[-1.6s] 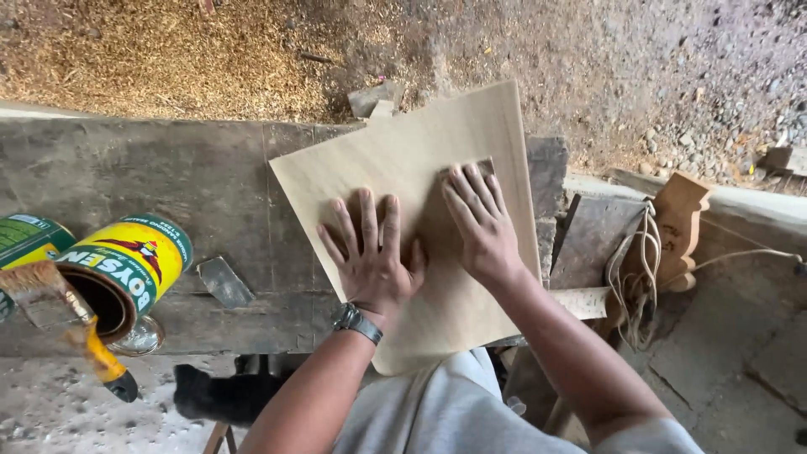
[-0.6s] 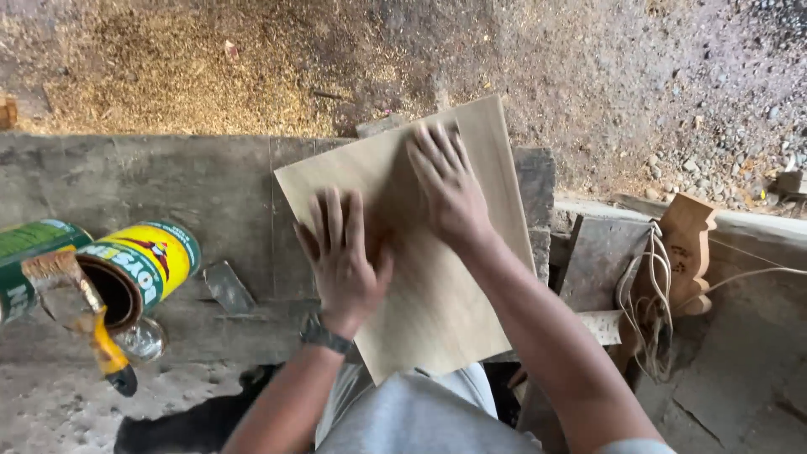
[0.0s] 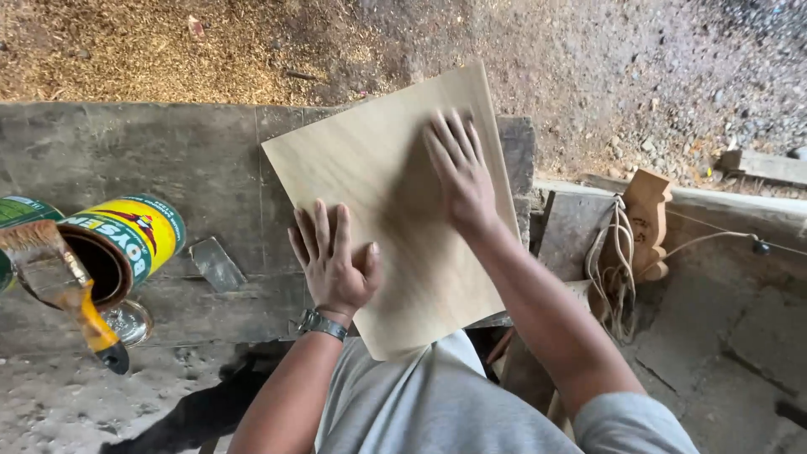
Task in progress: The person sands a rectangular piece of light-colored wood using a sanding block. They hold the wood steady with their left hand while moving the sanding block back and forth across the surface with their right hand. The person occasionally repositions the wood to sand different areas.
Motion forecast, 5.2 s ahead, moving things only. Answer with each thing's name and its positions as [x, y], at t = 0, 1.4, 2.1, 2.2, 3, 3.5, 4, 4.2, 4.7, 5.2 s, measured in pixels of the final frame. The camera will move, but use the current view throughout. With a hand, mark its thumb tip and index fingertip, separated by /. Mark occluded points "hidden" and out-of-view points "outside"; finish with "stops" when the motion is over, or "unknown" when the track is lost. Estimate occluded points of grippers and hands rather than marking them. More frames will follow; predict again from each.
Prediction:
light-colored rectangular wooden board: [397, 208] [400, 211] [401, 219] [402, 215] [392, 223] [386, 226] [386, 226] [381, 231] [381, 221] [386, 224]
small dark sanding block: [451, 127] [403, 170] [348, 140] [334, 109] [337, 179] [324, 169] [326, 165] [343, 168] [328, 156] [321, 184]
left hand: [374, 244]/[344, 206] [365, 246]/[330, 208] [351, 253]/[330, 214] [349, 255]/[329, 216] [348, 267]/[314, 225] [344, 273]/[312, 230] [339, 271]/[314, 231] [339, 274]/[314, 230] [339, 272]/[313, 229] [343, 287]/[314, 255]
right hand: [437, 171]/[425, 134] [401, 207]/[382, 178] [346, 182]/[327, 158] [337, 168]/[316, 138] [346, 217]/[319, 195] [339, 207]/[310, 190] [338, 202]/[310, 183] [348, 204]/[322, 179] [336, 196]/[313, 171] [333, 213]/[302, 193]

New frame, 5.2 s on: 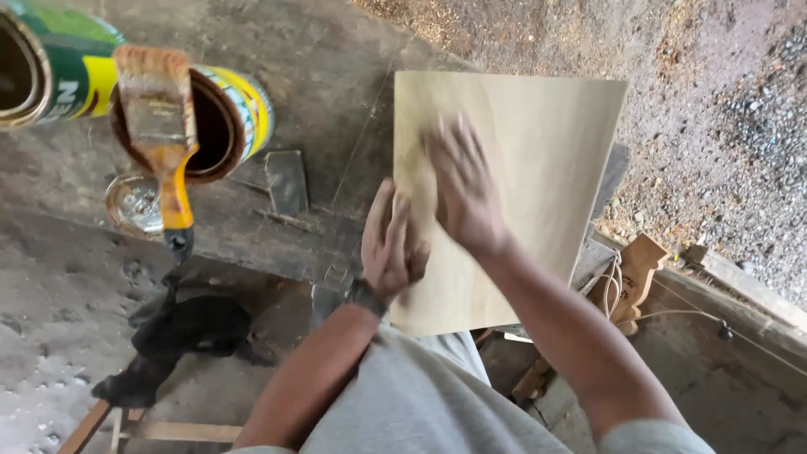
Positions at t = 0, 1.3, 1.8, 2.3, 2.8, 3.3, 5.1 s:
light-colored rectangular wooden board: [498, 202] [491, 210] [481, 210] [487, 213] [487, 216] [485, 210] [483, 222]
small dark sanding block: [446, 139] hidden hidden hidden hidden [447, 308] hidden
left hand: [425, 251]/[408, 208] [417, 328]/[398, 339] [412, 329]/[395, 334] [411, 328]/[396, 334] [413, 333]/[394, 332] [414, 324]/[396, 331] [345, 306]/[395, 291]
right hand: [442, 172]/[425, 140] [441, 148]/[436, 151] [429, 231]/[407, 206] [430, 253]/[412, 219] [444, 267]/[430, 246] [446, 325]/[431, 302] unknown

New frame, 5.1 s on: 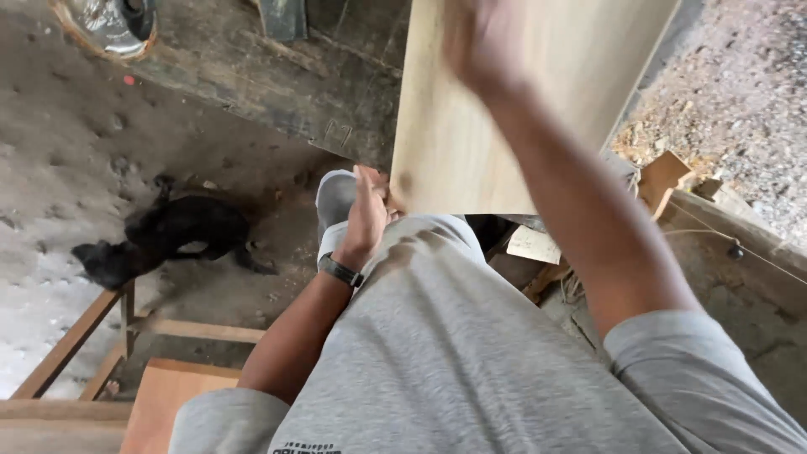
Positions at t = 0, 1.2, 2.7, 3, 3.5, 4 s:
light-colored rectangular wooden board: [517, 78] [543, 57] [552, 39] [553, 39] [548, 47] [549, 48]
small dark sanding block: hidden [488, 148] [515, 96] [529, 77] [545, 88] [580, 29]
left hand: [355, 169]/[408, 168] [400, 130]/[388, 131] [461, 52]/outside [466, 51]/outside [469, 52]/outside [473, 51]/outside

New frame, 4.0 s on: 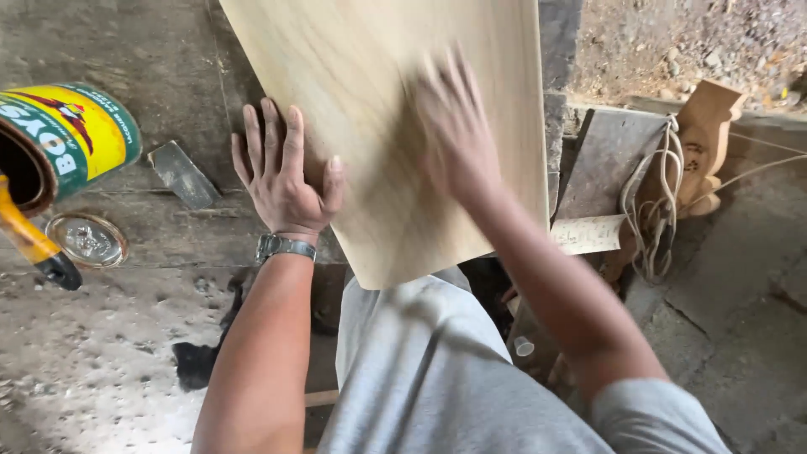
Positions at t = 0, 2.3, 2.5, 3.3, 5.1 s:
light-colored rectangular wooden board: [410, 116] [409, 133] [413, 145] [412, 145] [411, 152]
small dark sanding block: [432, 83] [526, 181] [517, 188] [485, 213] hidden
right hand: [432, 126]/[413, 95] [528, 199]/[503, 177] unknown

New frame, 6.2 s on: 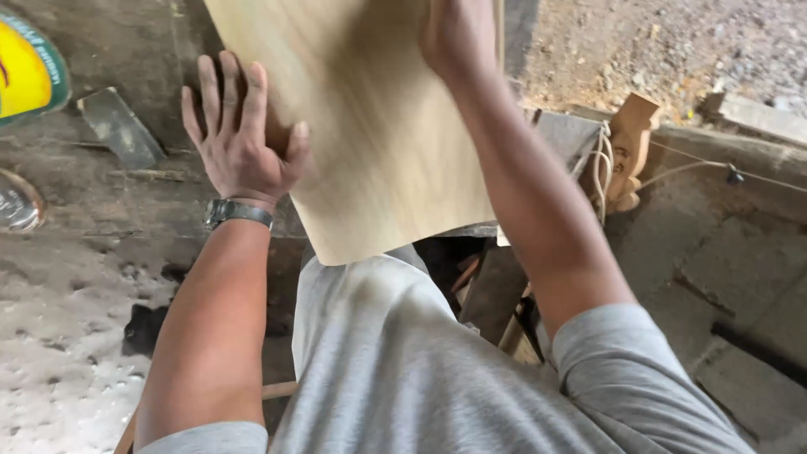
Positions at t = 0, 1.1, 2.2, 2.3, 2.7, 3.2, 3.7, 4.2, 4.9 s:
light-colored rectangular wooden board: [372, 101] [372, 95] [375, 68] [383, 74] [382, 70] [374, 71] [378, 64] [382, 68] [375, 62]
small dark sanding block: hidden hidden outside [399, 111] outside outside [365, 25] [398, 103] outside

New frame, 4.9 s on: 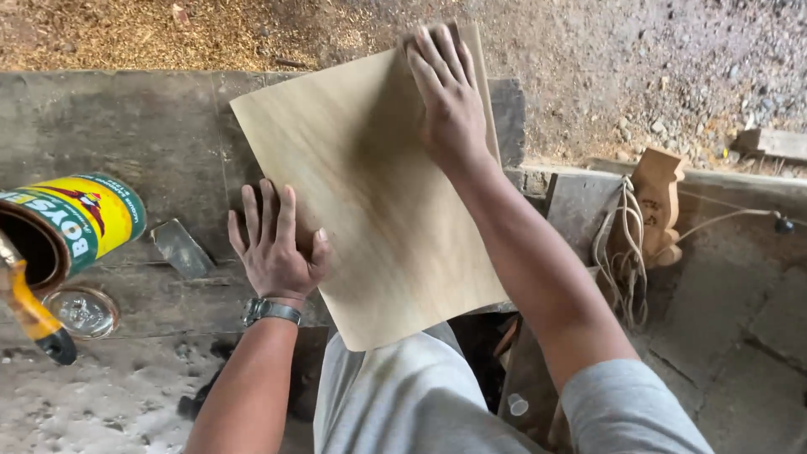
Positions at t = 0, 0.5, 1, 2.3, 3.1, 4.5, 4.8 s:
light-colored rectangular wooden board: [385, 183] [393, 194] [392, 191] [390, 196] [384, 188] [388, 197] [386, 204]
small dark sanding block: [434, 43] [464, 49] [467, 50] [444, 197] [400, 52] [490, 265] [492, 227]
right hand: [439, 103]/[415, 70] [459, 104]/[440, 70] [459, 102]/[444, 72] [443, 219]/[426, 195] [401, 105]/[383, 79] [490, 285]/[469, 266] [494, 255]/[469, 228]

